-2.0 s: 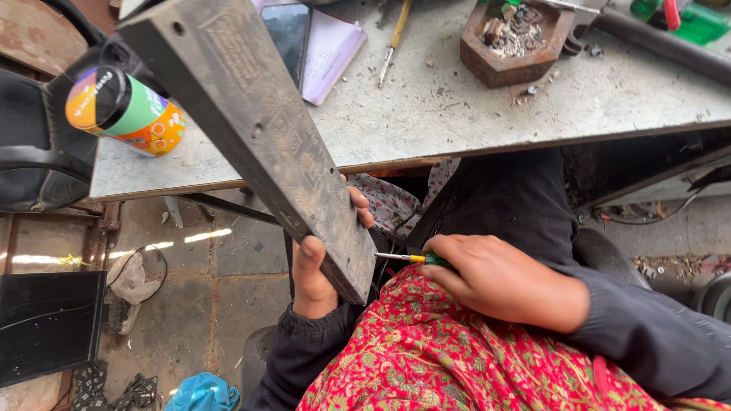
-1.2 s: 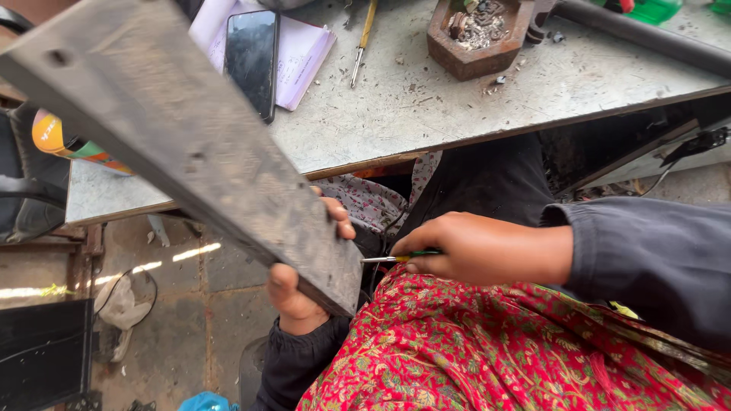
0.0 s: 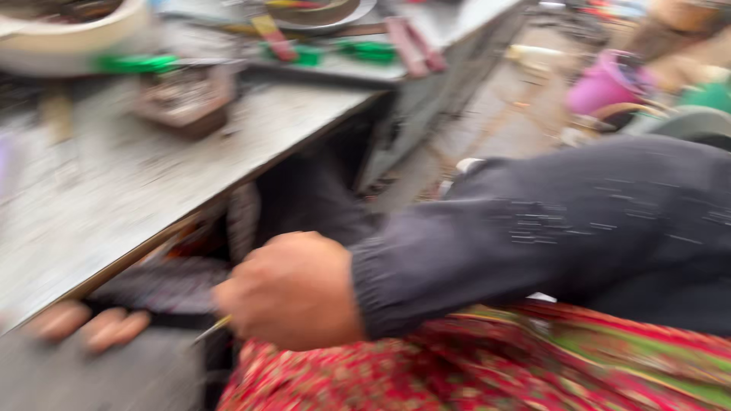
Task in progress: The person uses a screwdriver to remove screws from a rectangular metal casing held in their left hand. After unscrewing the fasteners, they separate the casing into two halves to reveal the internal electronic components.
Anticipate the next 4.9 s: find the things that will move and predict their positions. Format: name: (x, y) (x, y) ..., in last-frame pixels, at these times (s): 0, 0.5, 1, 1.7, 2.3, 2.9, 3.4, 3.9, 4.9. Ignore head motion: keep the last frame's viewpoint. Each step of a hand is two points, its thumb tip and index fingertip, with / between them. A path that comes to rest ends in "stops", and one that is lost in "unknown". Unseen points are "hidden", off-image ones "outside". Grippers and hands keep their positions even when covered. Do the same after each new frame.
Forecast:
black rectangular power strip: (80, 374) outside outside outside outside outside outside outside outside
green-handled screwdriver with yellow collar: (223, 322) (241, 336) (250, 315) (218, 326) (231, 316) (228, 319) (202, 341) (178, 356) (197, 346)
left hand: outside/(95, 275) outside/(47, 288) outside/(6, 310) outside outside outside outside outside outside
right hand: (253, 325)/(265, 314) (290, 337)/(235, 320) (260, 332)/(283, 298) (274, 332)/(236, 303) (254, 333)/(276, 298) (271, 302)/(282, 292) (240, 317)/(218, 310) (235, 342)/(205, 327) (240, 336)/(208, 330)

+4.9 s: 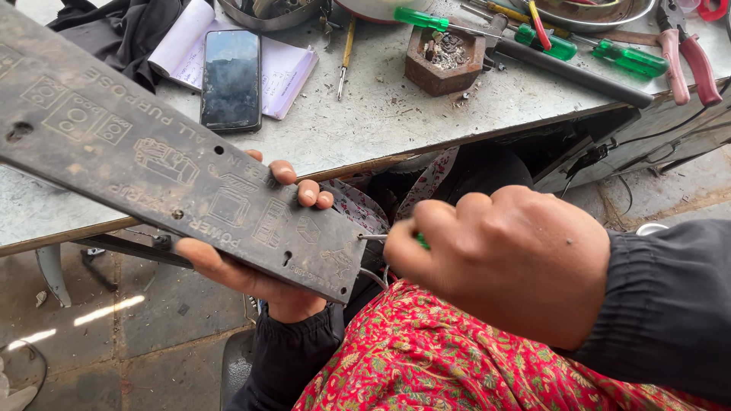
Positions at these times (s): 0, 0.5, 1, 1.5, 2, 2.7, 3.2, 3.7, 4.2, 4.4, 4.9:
black rectangular power strip: (137, 148) (136, 154) (136, 157) (135, 157) (130, 155) (142, 159) (138, 188) (119, 189) (120, 187) (113, 185) (97, 187)
green-handled screwdriver with yellow collar: (413, 239) (393, 242) (404, 242) (386, 244) (430, 232) (408, 288) (409, 285) (407, 287) (395, 273) (391, 278) (451, 206)
left hand: (175, 257)/(256, 172) (169, 260)/(256, 176) (162, 261)/(253, 177) (161, 261)/(253, 178) (157, 256)/(248, 175) (173, 265)/(256, 174) (182, 296)/(250, 189) (158, 292)/(238, 186) (170, 289)/(238, 187) (165, 288)/(236, 185) (146, 276)/(214, 181)
right hand: (443, 249)/(428, 232) (451, 254)/(457, 241) (456, 270)/(467, 253) (451, 288)/(441, 249) (498, 262)/(444, 217) (436, 305)/(421, 287) (420, 285)/(455, 313) (429, 288)/(452, 302) (456, 304)/(418, 251) (448, 297)/(417, 248) (487, 233)/(470, 192)

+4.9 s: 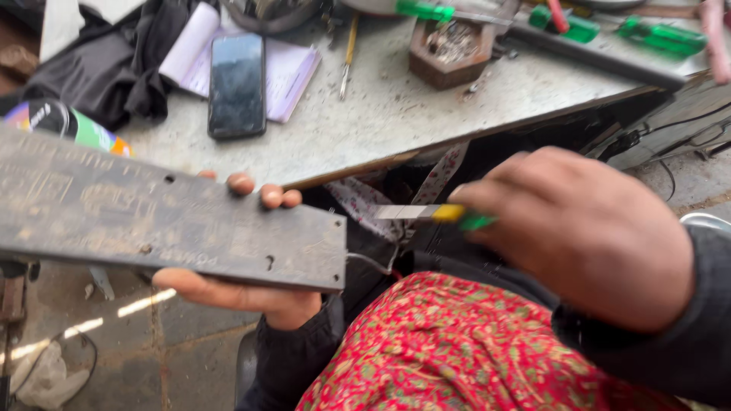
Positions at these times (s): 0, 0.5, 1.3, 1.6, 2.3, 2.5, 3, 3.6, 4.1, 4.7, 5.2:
black rectangular power strip: (103, 203) outside outside outside (215, 190) (224, 230) (217, 284) (207, 295) (214, 293) (246, 271) (234, 268)
green-handled screwdriver with yellow collar: (448, 213) (593, 166) (596, 169) (556, 172) (420, 210) (397, 210) (340, 227) (331, 238) (344, 233) (370, 232) (370, 238)
left hand: (152, 285)/(215, 191) outside outside (289, 10)/outside (227, 259)/(266, 144) (238, 288)/(262, 167) (233, 333)/(256, 222) (219, 342)/(247, 233) (234, 342)/(238, 236) (270, 325)/(288, 219) (280, 311)/(274, 213)
right hand: (486, 242)/(467, 199) (599, 190)/(593, 167) (605, 188)/(599, 170) (567, 189)/(553, 174) (441, 224)/(419, 201) (418, 224)/(397, 202) (366, 237)/(344, 220) (364, 240)/(337, 238) (377, 239)/(354, 230) (388, 229)/(359, 234) (392, 243)/(355, 235)

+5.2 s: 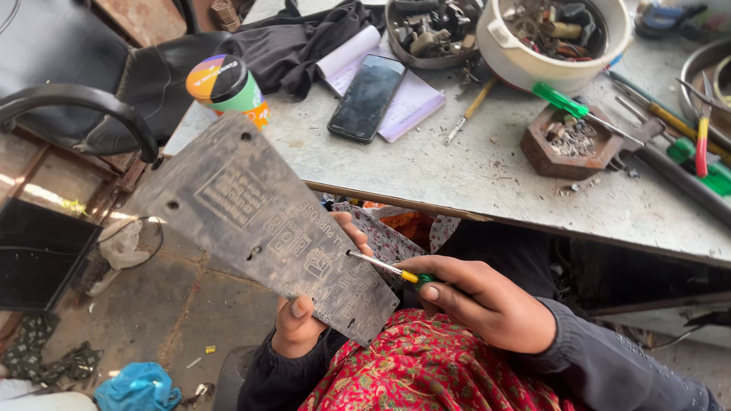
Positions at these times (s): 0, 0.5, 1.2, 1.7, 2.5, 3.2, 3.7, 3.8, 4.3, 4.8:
black rectangular power strip: (291, 245) (317, 264) (327, 253) (352, 238) (341, 228) (337, 218) (376, 220) (375, 221) (367, 223) (367, 220)
green-handled screwdriver with yellow collar: (409, 276) (405, 275) (401, 274) (400, 272) (395, 264) (408, 269) (432, 263) (436, 269) (430, 267) (436, 263)
left hand: (308, 299)/(340, 215) (340, 342)/(349, 253) (350, 297)/(341, 239) (355, 293)/(337, 223) (334, 251)/(336, 214) (342, 243)/(351, 225) (369, 265)/(363, 212) (373, 276)/(374, 218) (369, 281)/(372, 221) (371, 280)/(375, 226)
right hand: (426, 291)/(397, 267) (427, 279)/(393, 283) (412, 292)/(389, 267) (406, 292)/(398, 270) (401, 288)/(419, 272) (419, 289)/(422, 273) (436, 285)/(447, 273) (445, 290)/(445, 270) (439, 287)/(446, 277) (435, 286)/(457, 272)

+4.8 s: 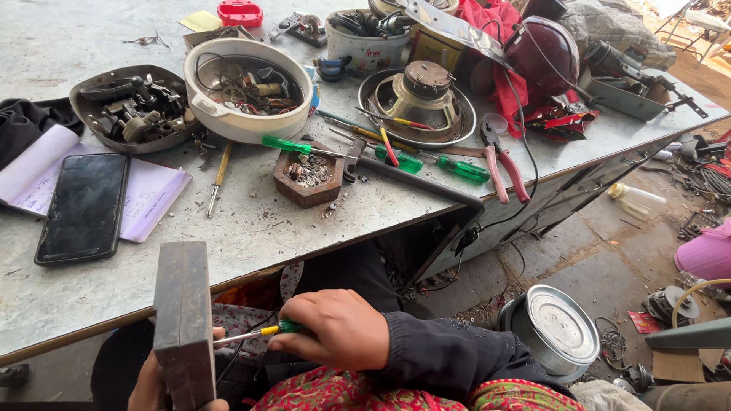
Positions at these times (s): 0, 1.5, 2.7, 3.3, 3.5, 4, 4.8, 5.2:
black rectangular power strip: (185, 331) (119, 347) (134, 353) (128, 339) (148, 323) (192, 308) (247, 287) (257, 305)
green-handled screwdriver with yellow collar: (270, 330) (284, 334) (285, 311) (269, 316) (275, 306) (298, 316) (371, 324) (357, 343)
left hand: (222, 389)/(199, 330) (228, 391)/(220, 329) (226, 383)/(215, 323) (165, 355)/(187, 319) (205, 343)/(229, 308) (269, 326)/(294, 285) (242, 338)/(296, 274) (231, 358)/(295, 279)
right hand: (279, 351)/(292, 325) (284, 327)/(275, 311) (274, 349)/(251, 352) (287, 336)/(264, 312) (291, 327)/(270, 301) (316, 337)/(298, 310) (393, 337)/(369, 328) (380, 348)/(353, 340)

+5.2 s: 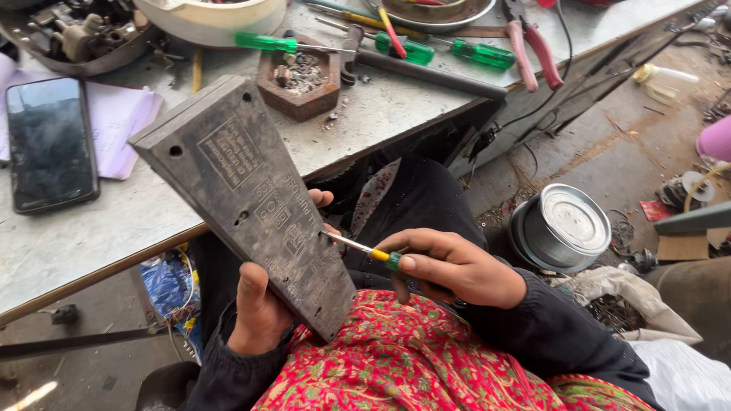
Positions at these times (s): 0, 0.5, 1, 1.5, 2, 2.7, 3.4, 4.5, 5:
black rectangular power strip: (265, 217) (266, 216) (241, 212) (247, 219) (267, 216) (291, 213) (316, 254) (136, 287) (184, 263)
green-handled screwdriver with yellow collar: (380, 256) (371, 252) (376, 243) (380, 237) (374, 240) (381, 246) hidden (283, 322) (286, 307)
left hand: (242, 273)/(306, 190) (270, 214)/(300, 196) (258, 194)/(276, 213) (245, 194)/(278, 201) (286, 227)/(302, 197) (293, 272)/(316, 208) (341, 319)/(270, 247) (125, 358)/(185, 241) (216, 326)/(216, 258)
right hand: (407, 260)/(375, 253) (390, 266)/(370, 248) (384, 262)/(381, 237) (389, 260)/(384, 230) (391, 263)/(380, 230) (390, 264)/(389, 232) (318, 246)/(297, 258) (308, 329)/(278, 319) (336, 318)/(288, 297)

